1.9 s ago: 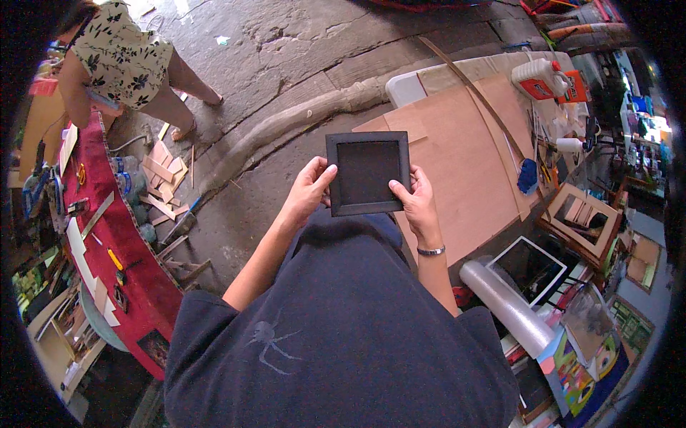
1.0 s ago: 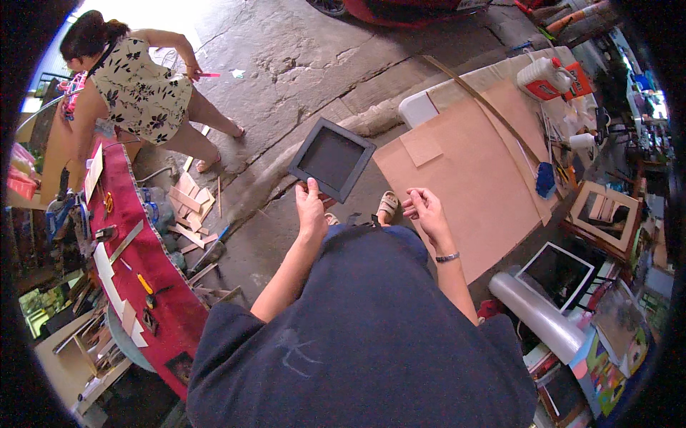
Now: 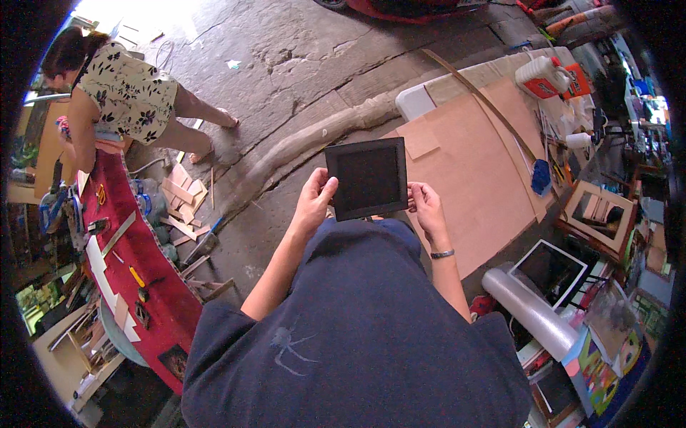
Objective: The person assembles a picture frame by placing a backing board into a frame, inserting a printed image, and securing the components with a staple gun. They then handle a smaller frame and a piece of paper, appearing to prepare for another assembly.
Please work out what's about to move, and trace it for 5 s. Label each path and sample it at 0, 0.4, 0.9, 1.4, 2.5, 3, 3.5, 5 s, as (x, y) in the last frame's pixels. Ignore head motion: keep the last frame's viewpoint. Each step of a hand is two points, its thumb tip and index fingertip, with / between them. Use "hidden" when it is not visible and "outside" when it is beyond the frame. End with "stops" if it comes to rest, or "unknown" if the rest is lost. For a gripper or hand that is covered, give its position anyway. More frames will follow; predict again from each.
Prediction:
small black picture frame: (367, 178) (372, 184) (380, 188) (392, 184) (397, 222) (386, 196) (392, 194) (485, 127)
square black-and-white backing board: (367, 178) (372, 184) (379, 188) (391, 189) (395, 218) (385, 195) (391, 194) (488, 214)
left hand: (336, 177)/(338, 178) (341, 182)/(342, 181) (353, 188)/(348, 185) (367, 197)/(356, 183) (355, 207)/(349, 202) (355, 187)/(359, 183) (358, 185)/(361, 181) (474, 134)/(467, 131)
right hand: (413, 184)/(406, 186) (397, 187)/(399, 179) (400, 191)/(404, 184) (410, 191)/(419, 184) (423, 216)/(437, 209) (413, 195)/(411, 190) (434, 186)/(446, 170) (499, 225)/(495, 222)

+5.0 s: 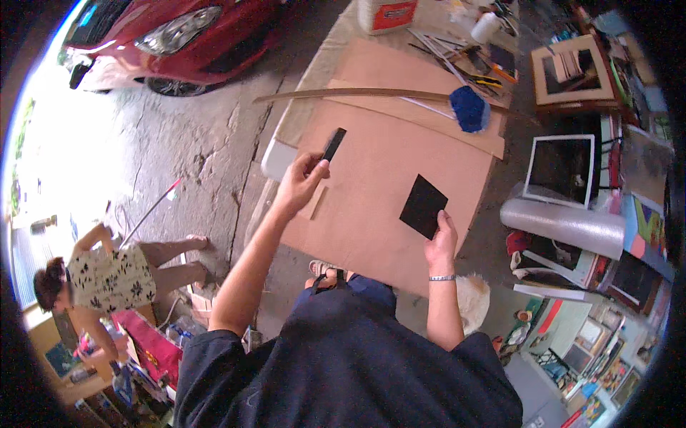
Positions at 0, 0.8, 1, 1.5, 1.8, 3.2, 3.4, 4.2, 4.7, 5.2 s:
small black picture frame: (333, 146) (368, 84) stops
square black-and-white backing board: (423, 207) (444, 204) (439, 197) (364, 242) (329, 305) (491, 318) (513, 302) (538, 249) (532, 194) (539, 149)
left hand: (326, 164)/(324, 161) (362, 105)/(368, 96) (359, 109)/(365, 96) (343, 240)/(352, 234) (308, 308)/(316, 295) (481, 319)/(481, 314) (510, 303)/(506, 300) (530, 252)/(533, 247) (531, 204)/(527, 193) (537, 159)/(535, 158)
right hand: (443, 211)/(438, 207) (465, 214)/(463, 214) (462, 204)/(459, 207) (382, 228)/(378, 231) (352, 284)/(346, 294) (521, 291)/(512, 298) (530, 286)/(524, 288) (544, 234)/(543, 240) (536, 176)/(533, 183) (542, 131)/(542, 135)

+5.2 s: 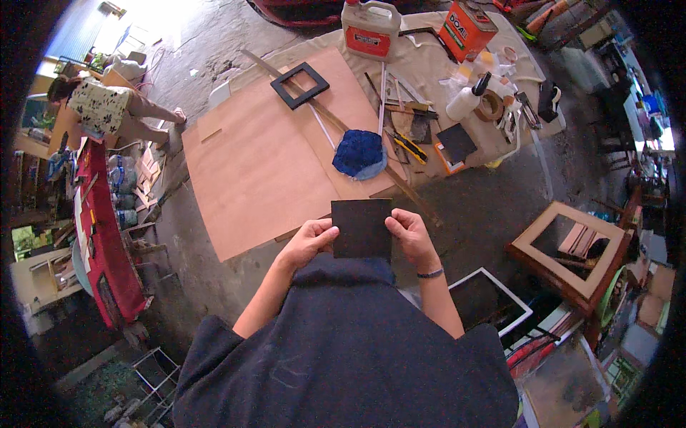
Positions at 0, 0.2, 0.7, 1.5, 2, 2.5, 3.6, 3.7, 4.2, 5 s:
square black-and-white backing board: (361, 228) (381, 200) (309, 201) (206, 217) (190, 220) (199, 206) (298, 205) (290, 216) (283, 228) (273, 228)
marker with red cap: hidden hidden hidden hidden hidden hidden hidden hidden (399, 82) (342, 132)
left hand: (337, 228)/(346, 230) (321, 210)/(340, 218) (295, 220)/(299, 217) (219, 237)/(226, 233) (213, 238)/(217, 233) (212, 240)/(228, 217) (292, 211)/(287, 207) (284, 222)/(280, 218) (277, 233)/(271, 230) (277, 230)/(274, 227)
right hand: (389, 220)/(387, 223) (405, 202)/(402, 202) (357, 190)/(349, 178) (267, 223)/(271, 217) (252, 226)/(255, 216) (258, 220)/(263, 215) (414, 115)/(416, 114) (409, 103)/(411, 100) (403, 93)/(405, 87) (340, 139)/(351, 147)

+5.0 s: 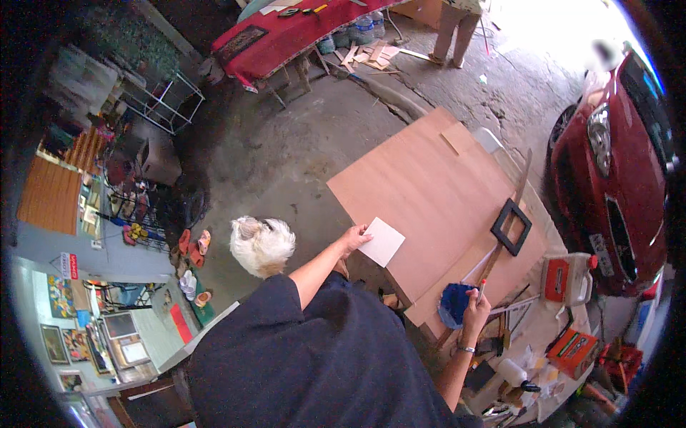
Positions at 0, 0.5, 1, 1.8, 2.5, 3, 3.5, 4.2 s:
square black-and-white backing board: (381, 242) (285, 188) (250, 143) (270, 33) (269, 16) (269, 16) (269, 16) (273, 11)
marker with red cap: (481, 289) (343, 204) (297, 153) (309, 41) (310, 31) (265, 10) outside (274, 15)
large black-framed colorful picture: (240, 43) (240, 43) (240, 43) (240, 43) (240, 41) (220, 13) (229, 2) outside
left hand: (373, 236)/(374, 231) (309, 203)/(313, 197) (267, 168)/(270, 167) (233, 106)/(236, 107) (223, 68)/(226, 72) (211, 27)/(215, 29) (227, 6)/(228, 9) outside/(236, 3)
right hand: (475, 289)/(469, 298) (329, 210)/(333, 214) (287, 162)/(290, 165) (303, 46)/(304, 49) (303, 35)/(306, 39) (260, 13)/(262, 17) outside/(248, 1) (269, 17)/(270, 20)

